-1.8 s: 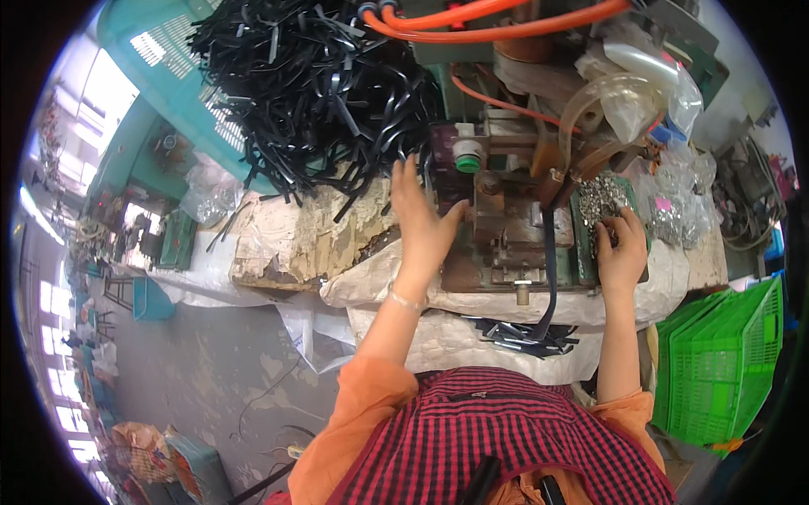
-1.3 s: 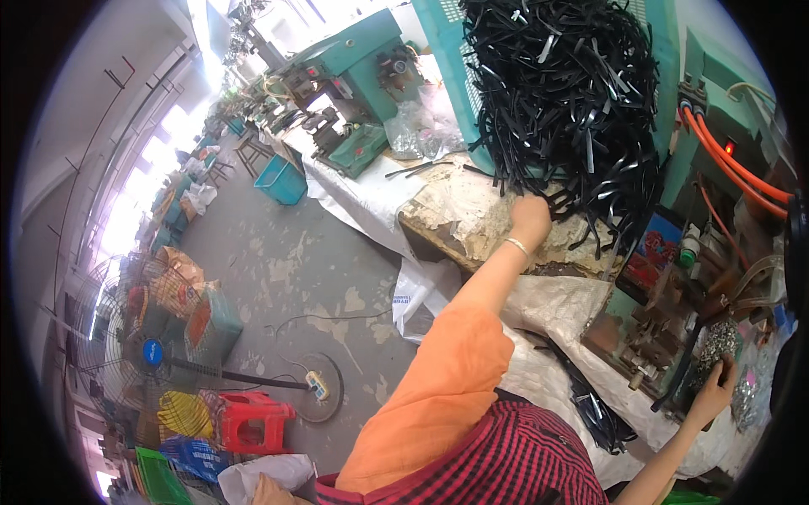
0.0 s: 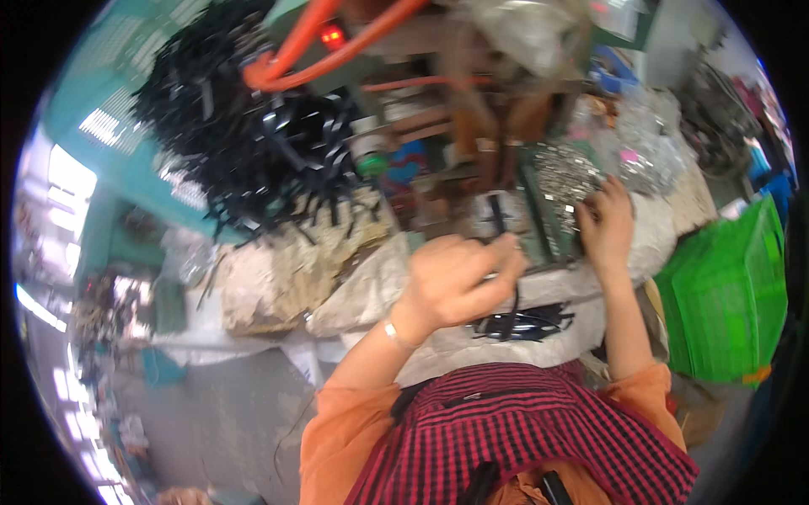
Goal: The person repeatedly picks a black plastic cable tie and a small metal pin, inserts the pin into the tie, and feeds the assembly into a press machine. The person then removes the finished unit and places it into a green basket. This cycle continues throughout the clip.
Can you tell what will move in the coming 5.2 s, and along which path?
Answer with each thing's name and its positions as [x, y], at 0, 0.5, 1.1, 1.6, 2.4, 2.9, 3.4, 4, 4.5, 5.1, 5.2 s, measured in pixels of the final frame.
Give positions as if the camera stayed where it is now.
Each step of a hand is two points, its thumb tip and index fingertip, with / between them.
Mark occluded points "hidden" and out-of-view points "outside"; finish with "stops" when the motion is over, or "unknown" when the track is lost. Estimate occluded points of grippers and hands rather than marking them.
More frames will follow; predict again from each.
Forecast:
black plastic strip: [508, 268] [551, 229] [549, 227] [549, 227] hidden hidden hidden hidden hidden hidden hidden
black plastic strip: hidden hidden hidden [348, 198] [513, 259] [514, 256] [515, 262] [515, 262] [515, 262] hidden hidden
black plastic strip: hidden hidden hidden hidden hidden hidden hidden [312, 240] [343, 241] [514, 264] [511, 263]
left hand: [510, 265]/[518, 261] [504, 282]/[504, 271] [373, 205]/[371, 197] [356, 189]/[357, 192] [527, 272]/[519, 262] [532, 274]/[527, 265] [298, 224]/[291, 225] [317, 233]/[320, 236] [365, 227]/[361, 222] [520, 258]/[524, 255] [519, 259]/[523, 254]
right hand: [584, 207]/[593, 195] [592, 192]/[598, 178] [597, 185]/[599, 177] [561, 175]/[563, 150] [575, 212]/[577, 188] [597, 188]/[597, 182] [590, 187]/[590, 176] [566, 205]/[568, 186] [506, 190]/[519, 153] [581, 207]/[588, 195] [581, 205]/[587, 199]

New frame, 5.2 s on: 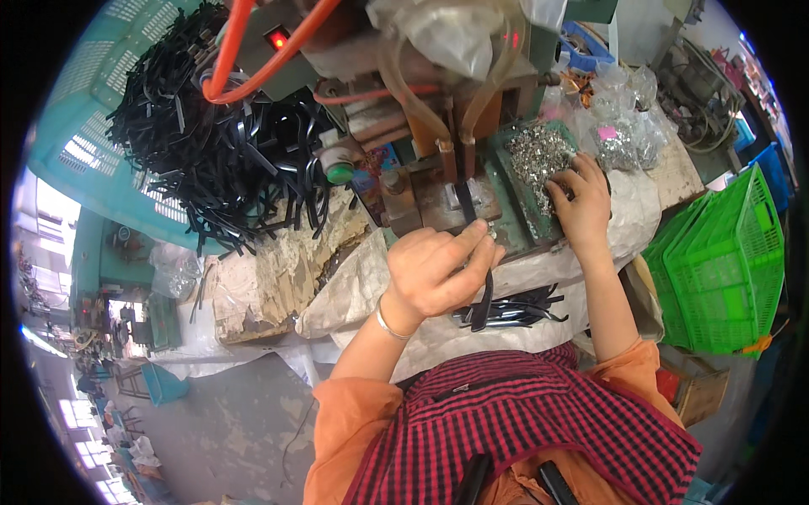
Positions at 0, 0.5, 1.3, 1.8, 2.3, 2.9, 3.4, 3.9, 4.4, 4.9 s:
black plastic strip: hidden hidden hidden [316, 235] [470, 267] [482, 257] [482, 257] [482, 257] hidden hidden
left hand: [491, 247]/[493, 243] [487, 467]/[440, 477] [314, 199]/[309, 204] [305, 234]/[308, 231] [467, 234]/[480, 236] [367, 283]/[358, 264] [359, 285]/[337, 266] [477, 445]/[440, 446] [298, 225]/[297, 202] [317, 363]/[323, 372]
right hand: [556, 184]/[562, 178] [559, 162]/[559, 155] [496, 178]/[495, 157] [468, 183]/[477, 137] [555, 185]/[561, 169] [560, 171]/[564, 165] [569, 201]/[566, 191] [479, 175]/[489, 143] [480, 198]/[484, 139] [444, 360]/[423, 340]

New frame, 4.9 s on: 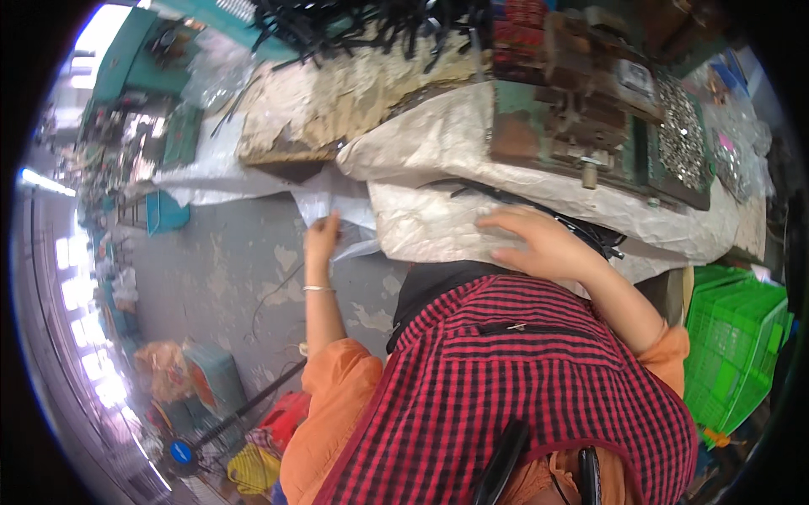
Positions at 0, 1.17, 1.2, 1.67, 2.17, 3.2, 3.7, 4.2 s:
white woven sack sheet: [461, 202] [550, 237] [552, 235] [548, 209] stops
left hand: [340, 209]/[341, 223] [365, 256]/[361, 242] [365, 255]/[361, 244] [403, 83]/[401, 74] [448, 26]/[426, 34] [633, 124]/[646, 149] [578, 407]/[583, 408] [434, 55]/[430, 46]
right hand: [498, 255]/[484, 223] [631, 280]/[634, 273] [630, 275]/[633, 268] [681, 225]/[686, 216] [680, 168]/[686, 166] [687, 134]/[690, 128] [689, 124]/[690, 117] [687, 141]/[689, 134]

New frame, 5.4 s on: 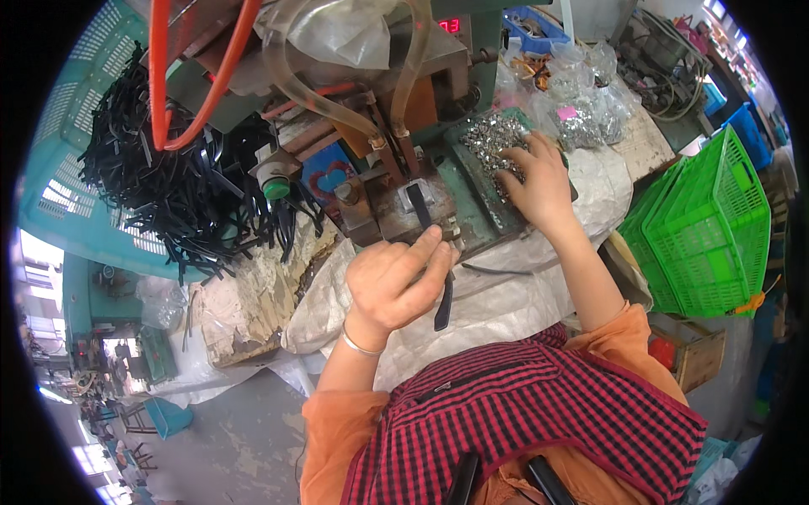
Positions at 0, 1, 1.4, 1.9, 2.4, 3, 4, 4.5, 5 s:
dark green plastic strip: hidden hidden [265, 242] [277, 287] [439, 251] [532, 266] stops
black plastic strip: hidden hidden hidden hidden hidden hidden [281, 258] [420, 258] [436, 255]
left hand: [448, 252]/[448, 248] [287, 210]/[287, 200] [275, 235]/[270, 224] [307, 247]/[290, 245] [452, 251]/[447, 249] [276, 283]/[270, 276] [288, 251]/[285, 248] [429, 260]/[424, 252] [444, 260]/[444, 251]
right hand: [504, 173]/[505, 155] [507, 149]/[511, 140] [480, 180]/[477, 157] [415, 181]/[423, 138] [510, 171]/[514, 157] [511, 157]/[513, 150] [426, 176]/[431, 149] [445, 195]/[442, 135] [467, 179]/[468, 173]

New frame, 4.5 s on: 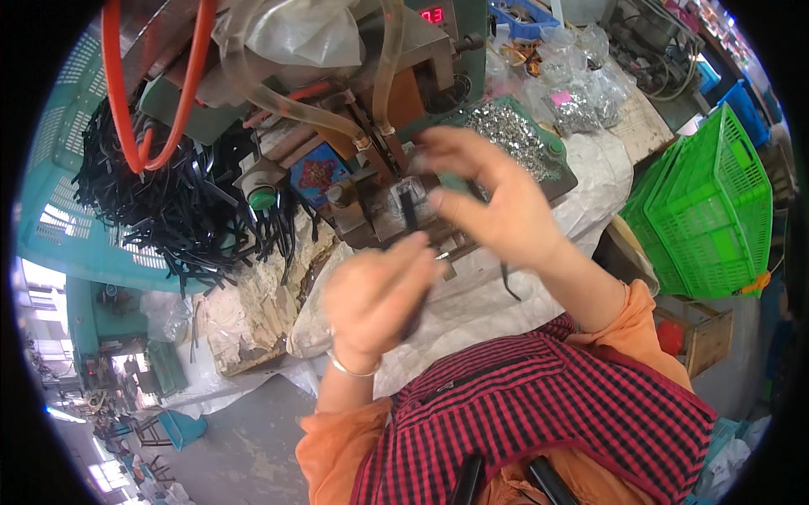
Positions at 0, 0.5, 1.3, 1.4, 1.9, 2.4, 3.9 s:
black plastic strip: [417, 259] [435, 253] [431, 255] [431, 255] [431, 255] [431, 255] hidden
black plastic strip: hidden hidden hidden hidden [262, 255] [247, 282] [251, 225]
left hand: [428, 259]/[422, 252] [444, 257]/[443, 248] [267, 244]/[261, 244] [263, 245]/[258, 243] [261, 255]/[267, 239] [276, 244]/[273, 233] [265, 211]/[259, 203]
right hand: [441, 190]/[434, 127] [465, 172]/[465, 165] [503, 166]/[503, 157] [520, 172]/[521, 164] [422, 171]/[428, 133] [462, 154]/[457, 142] [404, 183]/[406, 135]

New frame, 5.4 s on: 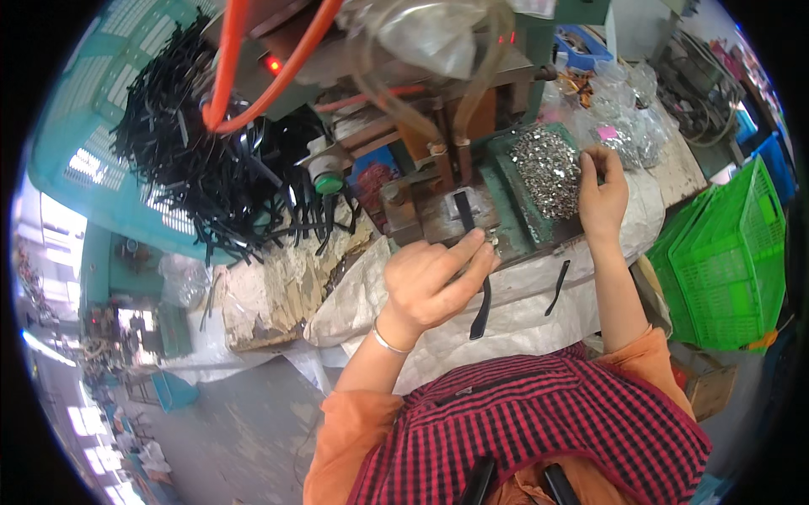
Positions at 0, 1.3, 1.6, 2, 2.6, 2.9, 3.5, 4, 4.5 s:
black plastic strip: hidden hidden [293, 254] [296, 224] [477, 262] [495, 253] [491, 260] [491, 260] hidden
left hand: [485, 260]/[489, 251] [299, 246]/[299, 238] [293, 246]/[290, 243] [336, 204]/[322, 198] [487, 249]/[487, 248] [470, 264]/[467, 257] [281, 214]/[279, 213] [316, 233]/[312, 222] [322, 205]/[304, 195]
right hand: [578, 161]/[579, 157] [560, 202]/[558, 189] [481, 183]/[488, 154] [463, 192]/[471, 154] [559, 168]/[561, 164] [575, 171]/[574, 164] [583, 173]/[578, 163] [506, 191]/[507, 166] [463, 190]/[470, 153]

